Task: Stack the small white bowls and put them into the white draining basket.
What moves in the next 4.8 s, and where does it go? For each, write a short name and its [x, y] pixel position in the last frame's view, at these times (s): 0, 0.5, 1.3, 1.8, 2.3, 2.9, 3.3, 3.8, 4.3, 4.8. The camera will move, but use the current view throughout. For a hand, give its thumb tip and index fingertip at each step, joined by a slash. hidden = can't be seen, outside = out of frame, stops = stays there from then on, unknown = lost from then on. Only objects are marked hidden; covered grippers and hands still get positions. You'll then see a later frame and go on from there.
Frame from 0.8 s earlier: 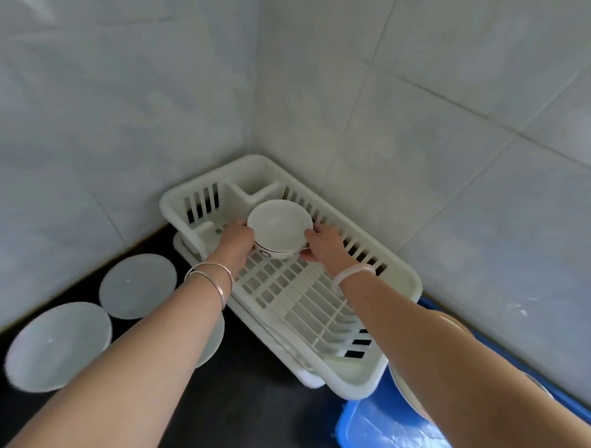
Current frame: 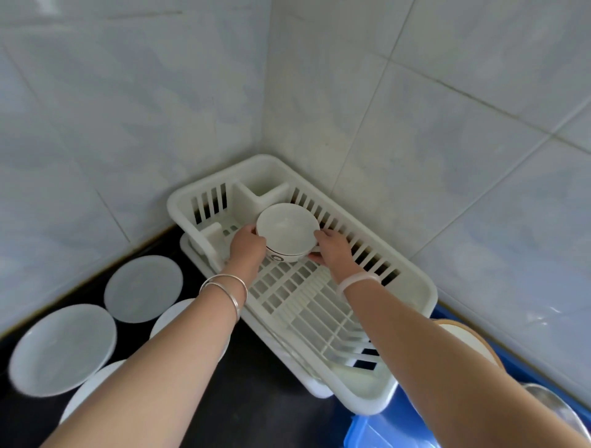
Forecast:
small white bowl: [180, 323] [180, 323] [180, 323] [188, 323] [106, 408] [128, 397] [146, 389] [317, 267] [351, 274] [345, 277]
small white bowl: [92, 390] [92, 390] [92, 390] [92, 390] [115, 435] [125, 421] [146, 413] [318, 294] [350, 293] [344, 293]
left hand: [259, 242]/[264, 228] [247, 252]/[261, 250] outside/[34, 438] outside/[74, 424] outside/[68, 428] [69, 447]/[73, 411] [83, 433]/[92, 398] [272, 278]/[273, 258] [321, 284]/[327, 268] [316, 291]/[322, 277]
right hand: [315, 233]/[313, 232] [311, 240]/[303, 242] [218, 355]/[221, 345] [216, 351]/[208, 338] [145, 403]/[138, 415] [155, 402]/[167, 378] [187, 383]/[180, 369] [366, 280]/[350, 282] [386, 286]/[377, 297] [372, 275]/[368, 279]

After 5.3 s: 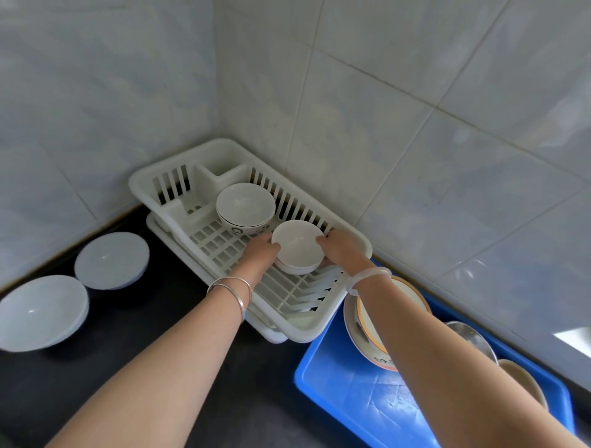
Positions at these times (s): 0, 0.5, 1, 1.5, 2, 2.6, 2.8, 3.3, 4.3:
small white bowl: [297, 259] [284, 260] [284, 260] [284, 260] [284, 260] [284, 260] [284, 260] hidden hidden
small white bowl: [42, 312] [42, 312] [42, 312] [51, 310] [44, 324] [58, 321] [54, 323] [154, 230] [247, 258]
small bluish-white bowl: [112, 260] [112, 260] [112, 260] [116, 261] [37, 297] [33, 309] [37, 311] [136, 216] [243, 247]
left hand: [275, 247]/[280, 235] [213, 242]/[216, 231] [35, 324]/outside [24, 344]/outside outside outside outside [88, 233]/[86, 217] [215, 241]/[223, 241]
right hand: [319, 237]/[319, 247] [271, 236]/[264, 228] [140, 282]/[151, 273] [139, 274]/[145, 267] [87, 280]/[82, 288] [73, 296]/[82, 290] [81, 308]/[77, 296] [185, 219]/[183, 206] [261, 266]/[264, 270]

